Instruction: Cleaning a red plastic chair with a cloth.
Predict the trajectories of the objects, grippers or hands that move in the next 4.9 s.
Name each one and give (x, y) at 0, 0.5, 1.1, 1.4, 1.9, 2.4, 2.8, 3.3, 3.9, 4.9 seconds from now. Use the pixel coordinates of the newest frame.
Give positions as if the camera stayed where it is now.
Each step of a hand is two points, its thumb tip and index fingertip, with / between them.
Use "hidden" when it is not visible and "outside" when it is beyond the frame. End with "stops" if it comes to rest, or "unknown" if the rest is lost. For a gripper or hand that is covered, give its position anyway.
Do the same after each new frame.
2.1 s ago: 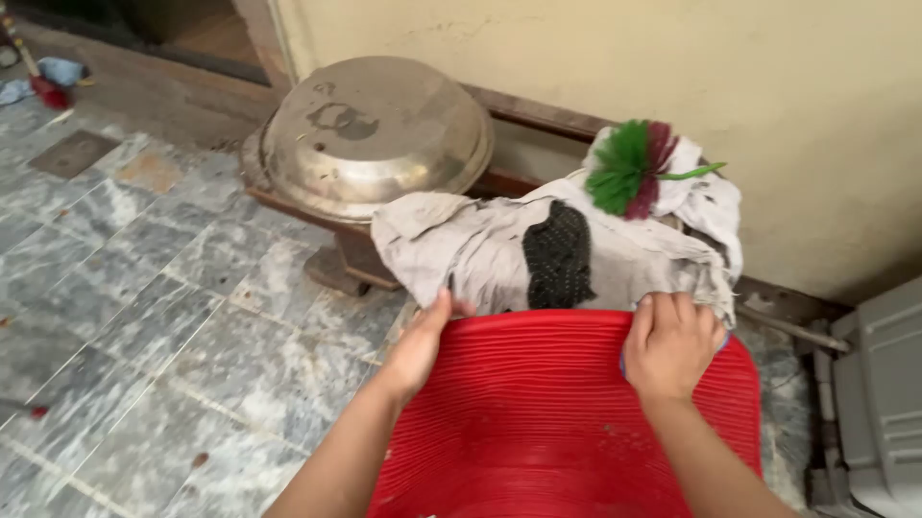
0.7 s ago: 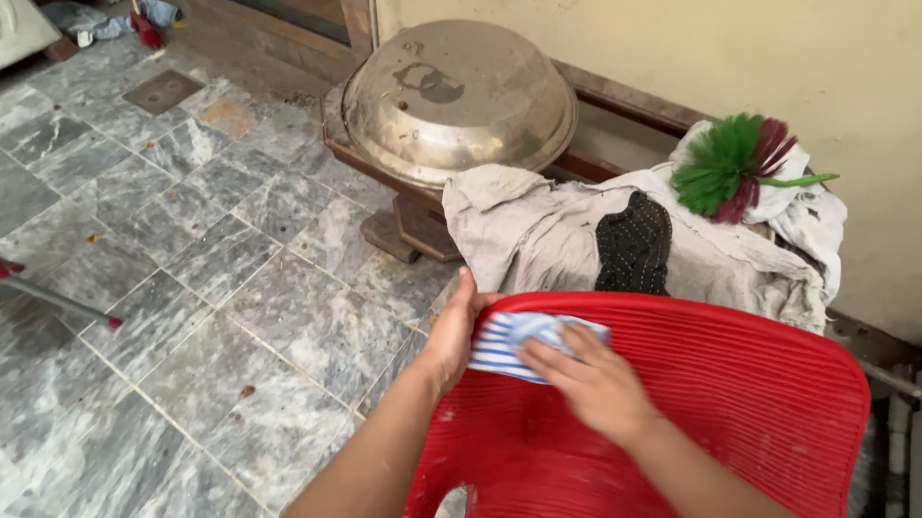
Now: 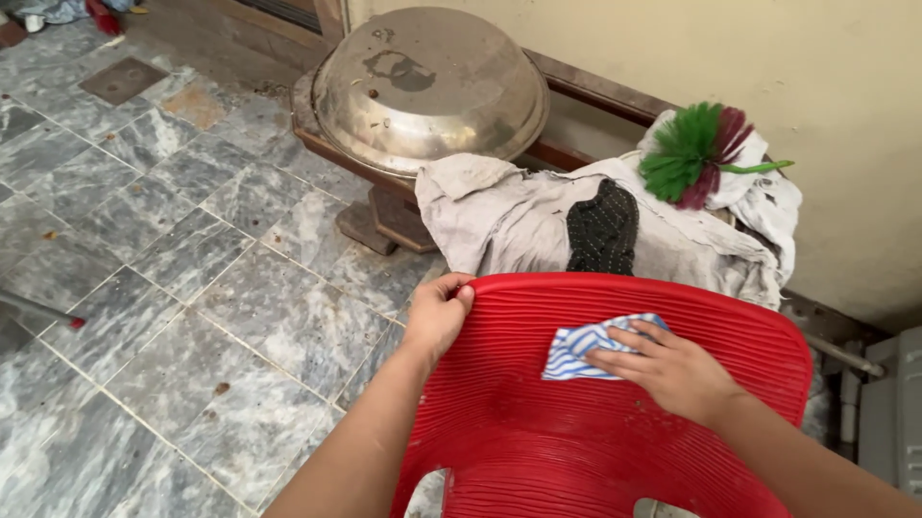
blue and white striped cloth: (598, 347) (482, 340) (678, 358) (679, 360) (679, 356) (732, 451) (647, 393) (728, 427) (676, 432) (633, 354)
left hand: (470, 288)/(479, 285) (471, 286)/(478, 283) (461, 303)/(472, 282) (491, 309)/(537, 252) (560, 302)/(589, 277) (557, 301)/(586, 275) (569, 288)/(593, 269) (569, 294)/(591, 269) (572, 295)/(598, 272) (411, 473)/(381, 401)
right hand: (644, 375)/(586, 355) (508, 369)/(460, 357) (728, 393)/(662, 359) (722, 396)/(701, 380) (712, 385)/(654, 365) (786, 486)/(708, 463) (668, 429)/(624, 400) (759, 475)/(714, 436) (718, 478)/(664, 444) (664, 389)/(620, 364)

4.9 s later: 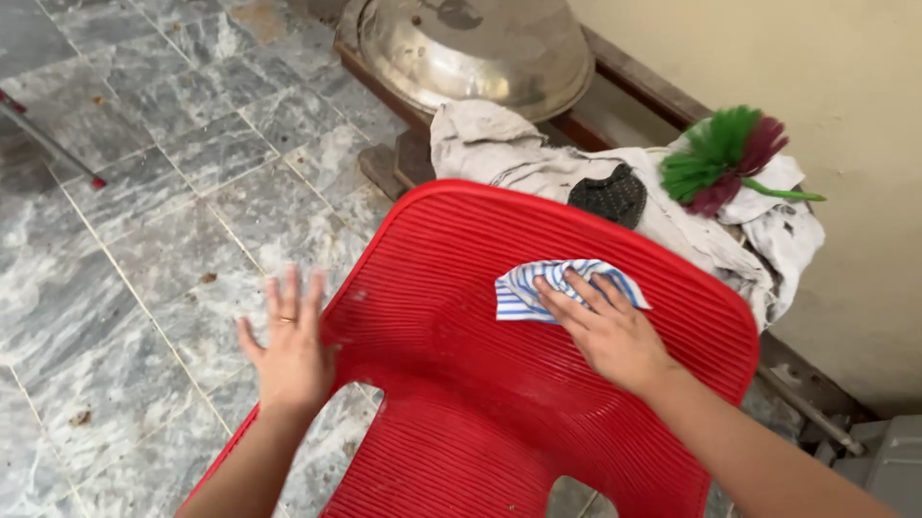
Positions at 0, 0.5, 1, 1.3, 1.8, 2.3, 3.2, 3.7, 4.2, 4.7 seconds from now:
blue and white striped cloth: (562, 291) (553, 354) (462, 294) (524, 319) (368, 300) (321, 376) (348, 345) (515, 372) (497, 350) (549, 370)
left hand: (333, 347)/(316, 270) (305, 377)/(307, 303) (310, 381)/(304, 299) (306, 375)/(300, 301) (314, 415)/(309, 333) (319, 461)/(288, 394) (308, 447)/(285, 395) (307, 451)/(281, 404) (318, 430)/(293, 377) (301, 340)/(298, 299)
right hand: (582, 330)/(547, 296) (574, 386)/(537, 371) (468, 329)/(435, 299) (531, 355)/(493, 329) (369, 338)/(340, 307) (321, 425)/(311, 388) (360, 378)/(338, 354) (541, 400)/(515, 378) (531, 376)/(495, 360) (570, 392)/(533, 370)

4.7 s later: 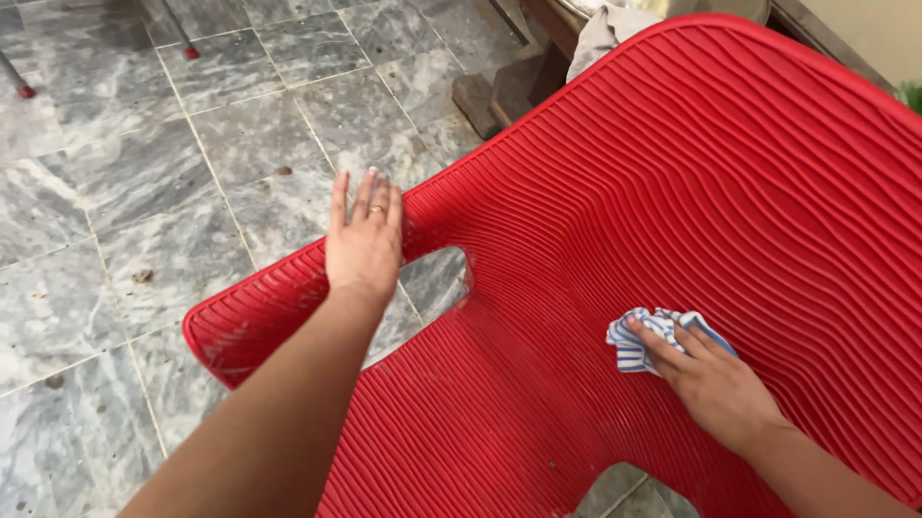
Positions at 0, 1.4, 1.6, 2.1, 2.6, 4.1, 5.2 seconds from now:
blue and white striped cloth: (663, 338) (566, 348) (527, 298) (606, 398) (709, 399) (709, 290) (856, 218)
left hand: (385, 229)/(393, 181) (439, 447)/(452, 398) (447, 462)/(461, 403) (456, 465)/(460, 408) (517, 461)/(493, 396) (543, 468)/(505, 385) (539, 440)/(517, 342)
right hand: (688, 371)/(639, 335) (577, 386)/(547, 364) (535, 333)/(506, 316) (611, 445)/(589, 415) (724, 468)/(689, 418) (738, 335)/(717, 310) (851, 237)/(907, 182)

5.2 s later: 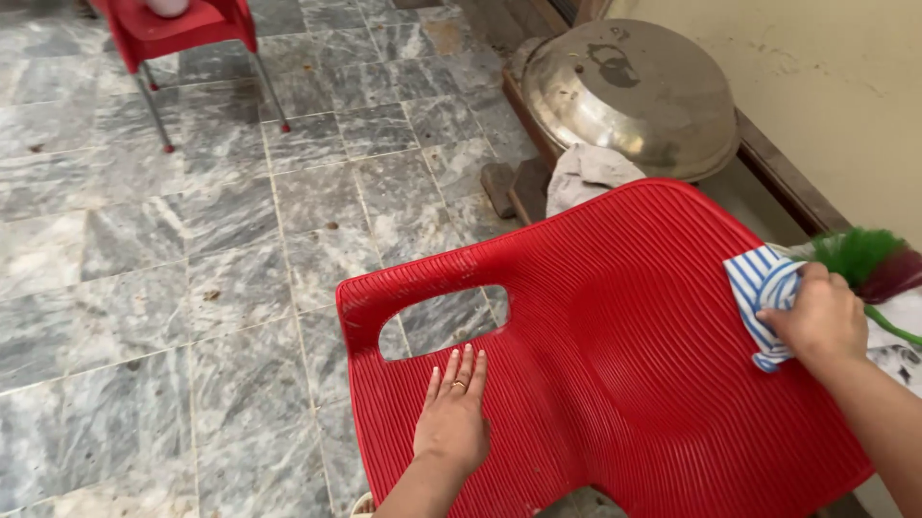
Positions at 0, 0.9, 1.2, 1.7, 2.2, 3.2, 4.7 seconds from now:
blue and white striped cloth: (766, 298) (702, 390) (669, 449) (676, 381) (646, 293) (659, 267) (674, 139)
left hand: (479, 424)/(475, 353) (473, 431)/(480, 358) (471, 426)/(480, 353) (469, 350)/(481, 288) (445, 252)/(464, 198) (448, 227)/(468, 186) (449, 239)/(467, 205)
right hand: (761, 313)/(805, 274) (739, 396)/(715, 366) (685, 446)/(662, 418) (696, 375)/(682, 350) (666, 293)/(656, 268) (679, 272)/(673, 248) (641, 154)/(654, 127)

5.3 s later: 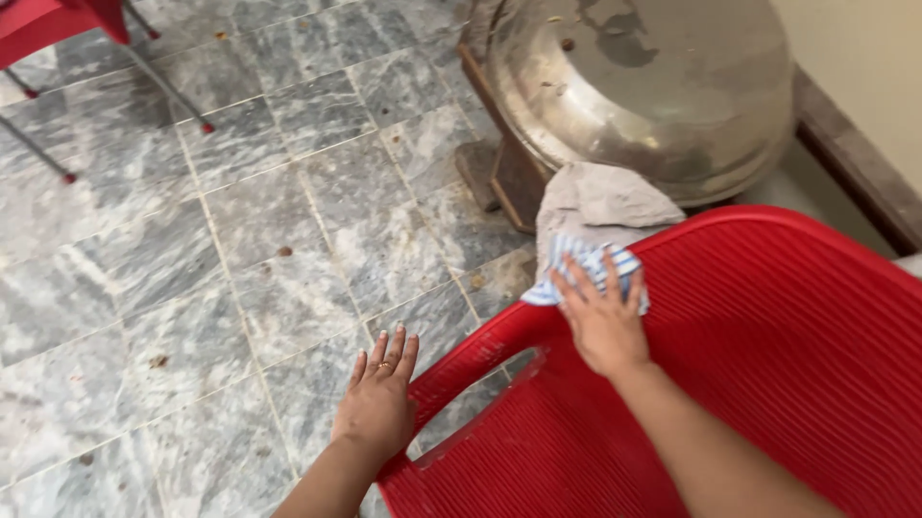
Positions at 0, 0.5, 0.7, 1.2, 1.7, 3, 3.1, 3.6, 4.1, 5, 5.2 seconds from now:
blue and white striped cloth: (588, 273) (473, 323) (433, 358) (501, 338) (438, 359) (445, 353) (465, 342) (433, 366) (368, 412) (379, 436) (384, 481)
left hand: (405, 404)/(410, 338) (380, 416)/(386, 360) (381, 408)/(385, 391) (362, 404)/(370, 405) (355, 404)/(359, 403) (357, 402)/(361, 402) (357, 406)/(363, 407) (373, 399)/(383, 386) (301, 369)/(336, 363) (313, 375)/(370, 380) (300, 378)/(357, 373)
right hand: (564, 307)/(554, 271) (452, 355)/(448, 317) (414, 392)/(411, 353) (513, 339)/(527, 343) (409, 357)/(457, 353) (442, 357)/(483, 351) (465, 334)/(508, 341) (423, 373)/(443, 348) (352, 446)/(345, 415) (375, 462)/(382, 432) (395, 474)/(398, 462)

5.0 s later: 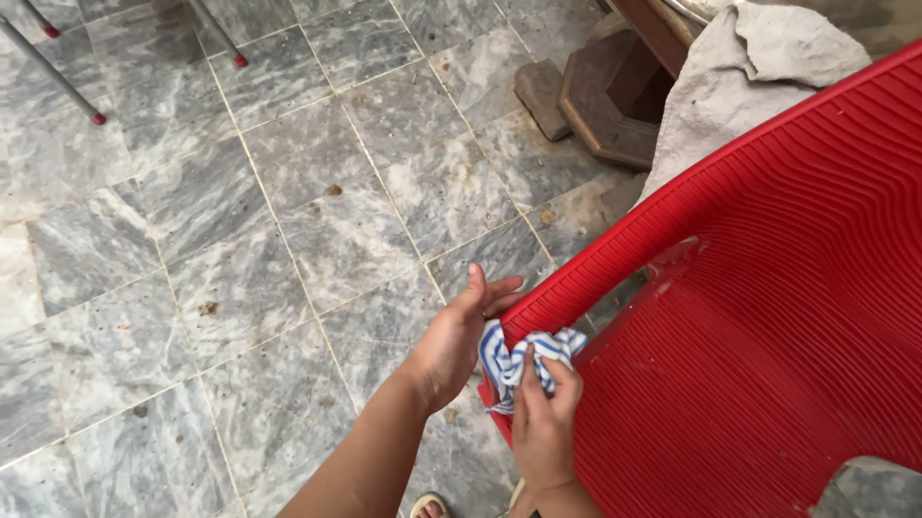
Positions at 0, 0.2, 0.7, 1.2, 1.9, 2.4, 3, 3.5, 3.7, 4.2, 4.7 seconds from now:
blue and white striped cloth: (521, 360) (521, 417) (521, 313) (562, 362) (544, 389) (534, 396) (522, 389) (543, 356) (535, 362) (527, 308) (589, 277)
left hand: (473, 265)/(524, 284) (459, 268)/(511, 273) (502, 268)/(530, 276) (529, 305)/(520, 276) (520, 339)/(522, 272) (523, 342)/(519, 269) (517, 343)/(520, 272) (520, 337)/(519, 275) (528, 327)/(515, 276) (521, 299)/(521, 286) (536, 301)/(527, 290)
right hand: (518, 391)/(526, 354) (533, 408)/(535, 395) (525, 332)/(544, 319) (588, 351)/(588, 346) (555, 381)/(559, 362) (503, 420)/(498, 400) (513, 387)/(531, 378) (555, 357)/(523, 322) (549, 354)/(511, 306) (475, 344)/(523, 311) (576, 294)/(609, 263)

